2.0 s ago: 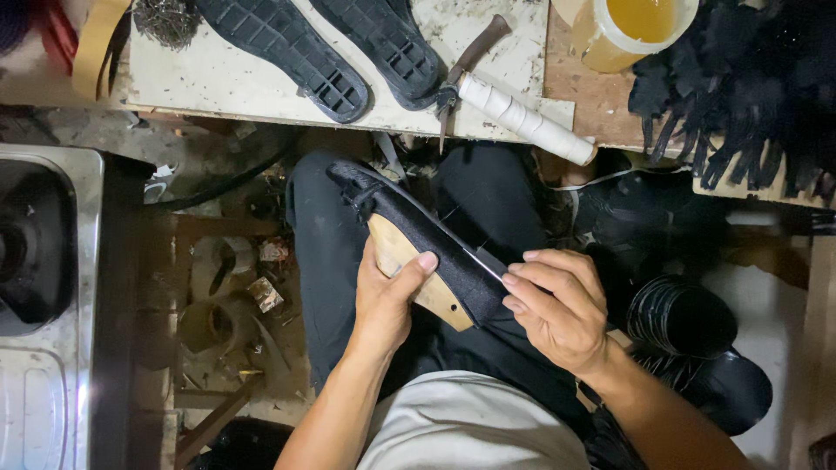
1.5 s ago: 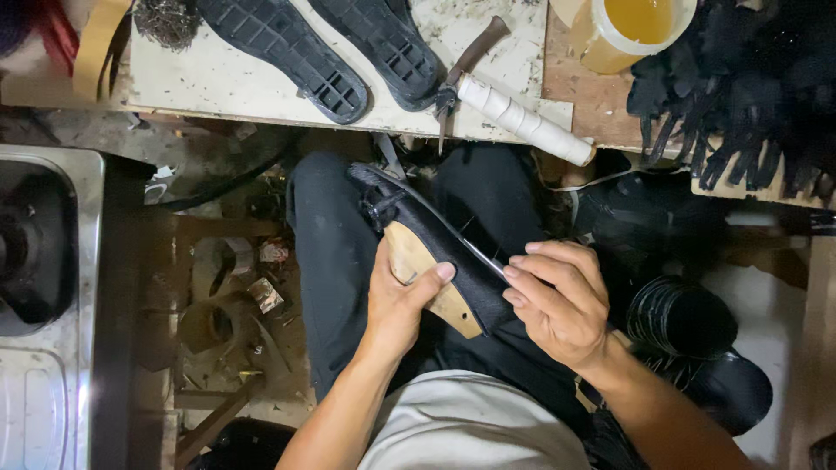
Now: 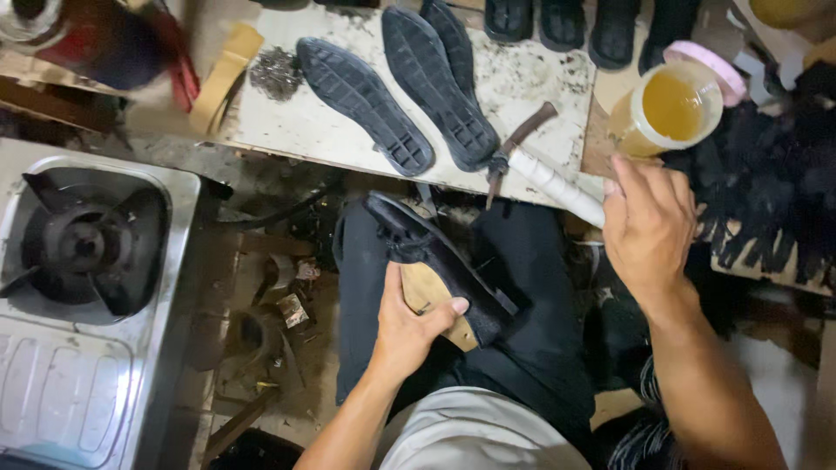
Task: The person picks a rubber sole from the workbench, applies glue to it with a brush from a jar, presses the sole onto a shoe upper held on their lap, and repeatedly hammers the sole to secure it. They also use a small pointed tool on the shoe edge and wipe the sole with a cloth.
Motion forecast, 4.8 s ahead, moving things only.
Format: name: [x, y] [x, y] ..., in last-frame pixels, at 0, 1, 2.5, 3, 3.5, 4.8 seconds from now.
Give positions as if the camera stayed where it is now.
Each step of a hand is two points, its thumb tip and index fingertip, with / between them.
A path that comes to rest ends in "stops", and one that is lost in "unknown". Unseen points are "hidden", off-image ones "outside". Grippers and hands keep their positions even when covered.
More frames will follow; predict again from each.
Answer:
black shoe on wooden last with attached sole: [438, 272] outside outside outside outside hidden
black shoe upper on wooden last: hidden outside outside outside [340, 206] [463, 321]
black rubber sole: [452, 50] [452, 50] [452, 50] [452, 50] [452, 50] [503, 367]
left hand: [462, 305]/[426, 252] outside outside outside [361, 195]/[310, 132] [426, 296]/[457, 269]
right hand: [610, 184]/[617, 159] [563, 342]/[554, 319] [572, 323]/[565, 306] [553, 324]/[548, 297] [494, 183]/[490, 165] [523, 364]/[512, 355]

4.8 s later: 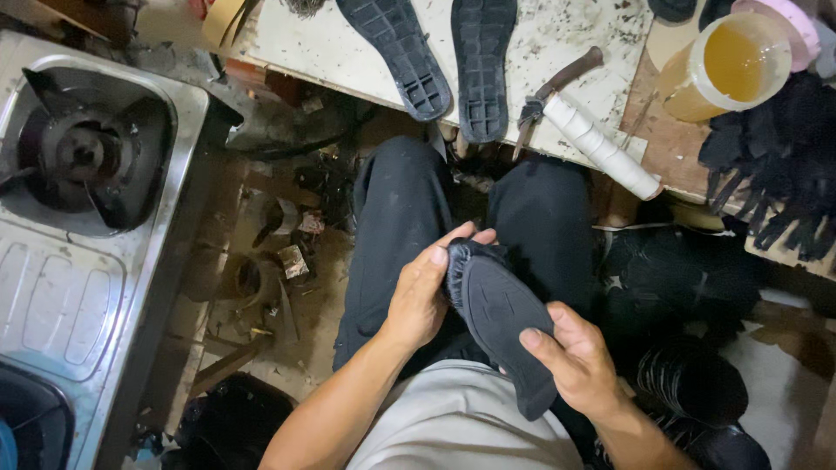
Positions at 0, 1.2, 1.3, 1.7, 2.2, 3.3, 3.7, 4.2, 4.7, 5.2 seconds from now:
black shoe upper on wooden last: [473, 281] [473, 301] [469, 303] [448, 315] [447, 316] [442, 335] [474, 282] [486, 243] [491, 244] [495, 228]
black rubber sole: [509, 333] [485, 343] [479, 345] [455, 349] [447, 350] [430, 370] [490, 319] [483, 289] [485, 279] [492, 257]
left hand: [438, 249]/[473, 227] [442, 303]/[450, 260] [434, 306]/[447, 267] [408, 317]/[414, 296] [409, 326]/[411, 304] [411, 355]/[410, 331] [414, 340]/[406, 315] [454, 301]/[451, 276] [475, 254]/[469, 235] [481, 236]/[472, 217]
right hand: [529, 334]/[519, 324] [507, 348]/[504, 337] [498, 352]/[498, 340] [465, 357]/[469, 346] [458, 354]/[469, 347] [433, 369]/[451, 368] [534, 329]/[534, 269] [506, 275]/[514, 246] [503, 266]/[516, 242] [506, 248]/[520, 228]

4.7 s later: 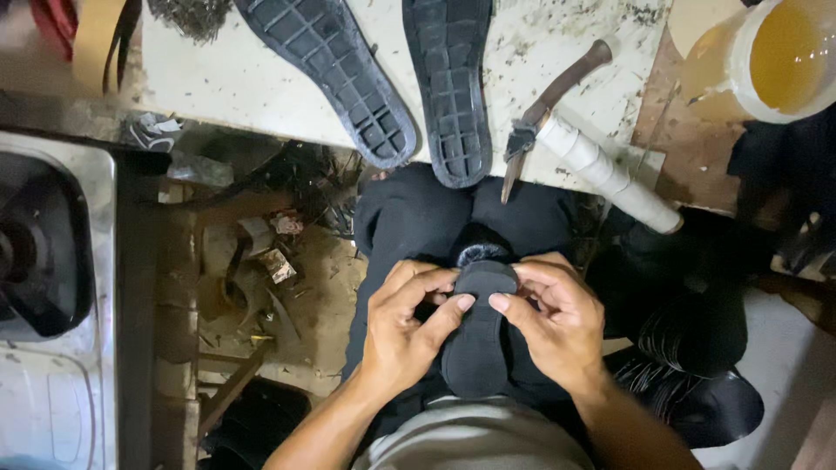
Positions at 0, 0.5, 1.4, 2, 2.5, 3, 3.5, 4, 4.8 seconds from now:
black shoe upper on wooden last: [482, 281] [486, 265] [489, 291] [486, 366] [479, 394] [476, 411] [433, 382] [426, 385] [440, 389]
black rubber sole: [479, 329] [485, 310] [487, 321] [485, 385] [479, 410] [477, 426] [435, 410] [425, 414] [440, 419]
left hand: [465, 301]/[456, 278] [470, 281]/[458, 260] [484, 301]/[485, 234] [484, 376]/[479, 335] [477, 408]/[472, 379] [474, 425]/[474, 404] [401, 416]/[398, 385] [407, 421]/[395, 389] [410, 432]/[394, 403]
right hand: [498, 299]/[510, 270] [500, 283]/[515, 259] [502, 293]/[512, 269] [491, 361]/[511, 340] [478, 381]/[501, 366] [467, 394]/[486, 380] [462, 420]/[463, 401] [448, 422]/[446, 412] [481, 416]/[481, 395]

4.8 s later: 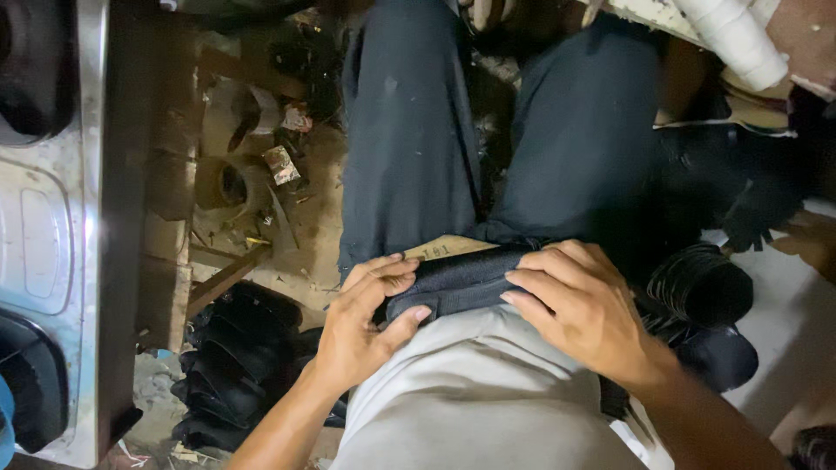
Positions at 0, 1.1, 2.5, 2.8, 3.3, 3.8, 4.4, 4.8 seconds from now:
black shoe upper on wooden last: [464, 270] [499, 268] [491, 301] [490, 254] [492, 263] [497, 267] [516, 271] [517, 286]
black rubber sole: [460, 300] [512, 281] [513, 321] [505, 252] [488, 292] [490, 298] [524, 295] [527, 313]
left hand: [424, 314]/[410, 282] [523, 301]/[523, 235] [499, 347]/[508, 286] [490, 255]/[483, 185] [422, 322]/[428, 275] [461, 318]/[472, 276] [496, 309]/[507, 245] [492, 330]/[514, 267]
right hand: [506, 300]/[510, 277] [526, 291]/[538, 276] [546, 314]/[541, 282] [562, 259]/[563, 199] [523, 301]/[529, 272] [504, 303]/[531, 296] [520, 313]/[545, 255] [522, 328]/[552, 258]

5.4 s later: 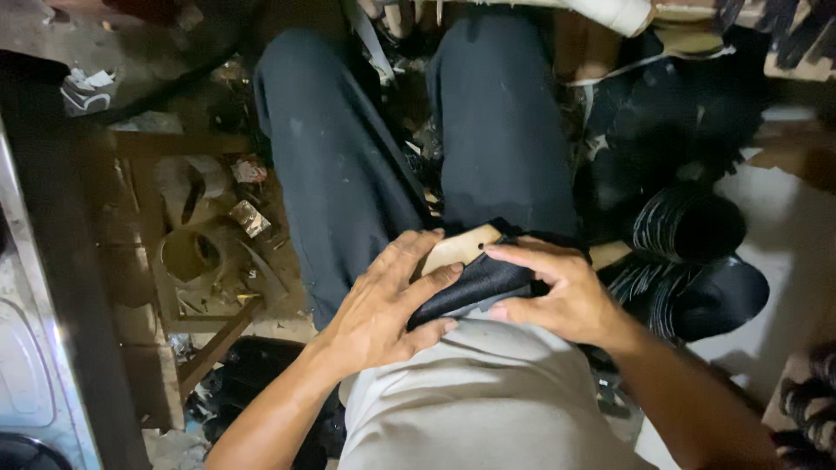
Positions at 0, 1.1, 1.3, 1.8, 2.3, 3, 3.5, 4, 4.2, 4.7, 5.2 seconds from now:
black shoe upper on wooden last: [468, 274] [387, 243] [392, 248] [424, 237] [434, 243] [431, 227] [438, 231] [442, 233] [431, 213] [488, 308] [512, 267]
black rubber sole: [481, 303] [399, 242] [406, 245] [449, 227] [461, 237] [460, 221] [463, 226] [469, 221] [460, 204] [520, 316] hidden
hammer with white wrapped handle: [601, 9] [601, 9] outside [584, 125] [550, 273] [573, 227] [566, 216] [563, 173] [555, 169] [663, 286] [634, 288]
left hand: [451, 330]/[458, 269] [324, 152]/[344, 113] [318, 156]/[355, 120] [404, 115]/[425, 103] [432, 127]/[445, 132] [451, 131]/[445, 126] [486, 209]/[444, 141] [488, 212]/[451, 152] [480, 199]/[455, 128] [527, 349]/[528, 283] [547, 448]/[550, 330]
right hand: [498, 317]/[489, 252] outside outside [615, 73]/[604, 10] [487, 260]/[489, 232] [506, 213]/[499, 200] [513, 196]/[507, 181] [504, 153]/[498, 151] [507, 127]/[486, 117] [603, 300]/[575, 269] [598, 277]/[596, 224]

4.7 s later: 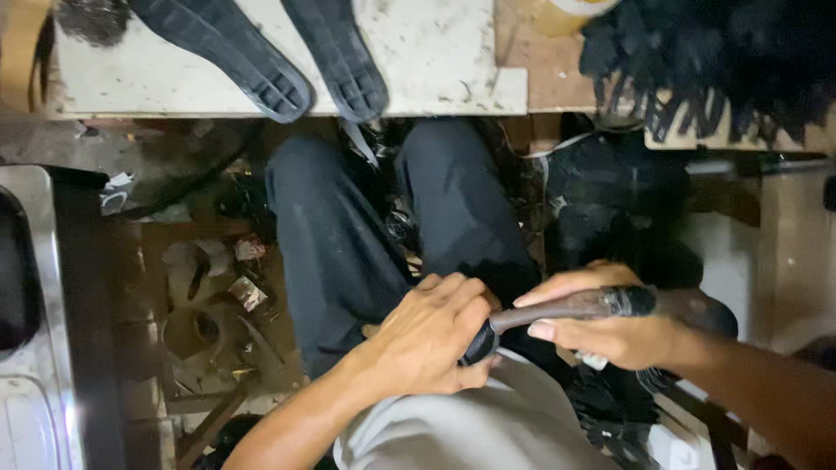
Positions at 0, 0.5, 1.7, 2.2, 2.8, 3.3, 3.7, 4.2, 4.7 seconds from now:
black shoe upper on wooden last: [457, 342] [480, 310] [420, 264] [427, 269] [410, 262] [413, 266] [418, 259] [413, 247] [418, 329]
black rubber sole: [483, 346] hidden [447, 257] [454, 257] [439, 253] [438, 260] [444, 256] [436, 246] [457, 330]
hammer with white wrapped handle: [604, 313] [596, 327] [529, 308] [500, 258] [520, 274] [504, 258] [511, 237] [509, 215] [552, 315]
left hand: [493, 374]/[486, 317] [512, 452]/[509, 355] [413, 270]/[431, 253] [420, 276]/[432, 254] [387, 227]/[388, 183] [418, 222]/[408, 204] [427, 235]/[418, 218] [422, 230]/[409, 195] [435, 375]/[428, 307]
right hand: [549, 327]/[525, 304] [549, 311]/[544, 267] [486, 308]/[484, 290] [480, 257]/[480, 261] [500, 274]/[482, 264] [473, 261]/[467, 245] [485, 240]/[477, 231] [486, 215]/[469, 212] [512, 322]/[494, 300]

